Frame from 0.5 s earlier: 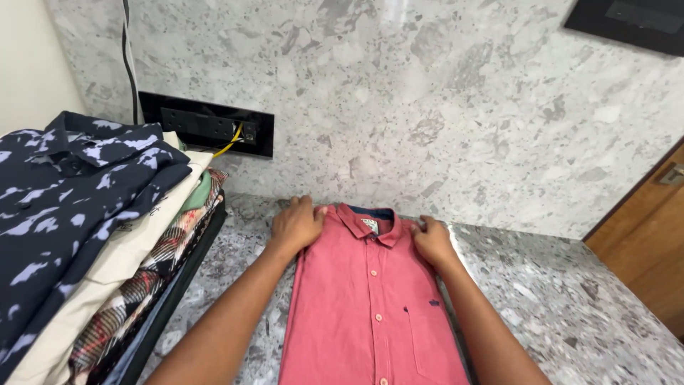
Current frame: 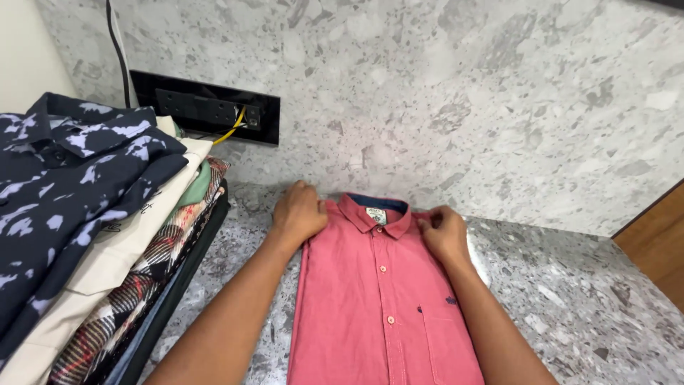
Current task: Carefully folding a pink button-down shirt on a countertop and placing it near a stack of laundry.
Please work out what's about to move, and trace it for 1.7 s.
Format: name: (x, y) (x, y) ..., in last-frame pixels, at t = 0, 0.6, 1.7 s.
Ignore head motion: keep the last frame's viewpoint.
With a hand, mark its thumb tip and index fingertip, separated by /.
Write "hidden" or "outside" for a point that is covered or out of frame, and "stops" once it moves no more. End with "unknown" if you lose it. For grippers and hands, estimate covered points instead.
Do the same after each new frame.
pink button-down shirt: (388, 302) (384, 294) (378, 280)
left hand: (321, 205)/(316, 206) (348, 216)/(330, 184) (325, 239)/(305, 227)
right hand: (420, 222)/(428, 220) (398, 227)/(429, 206) (412, 246)/(436, 256)

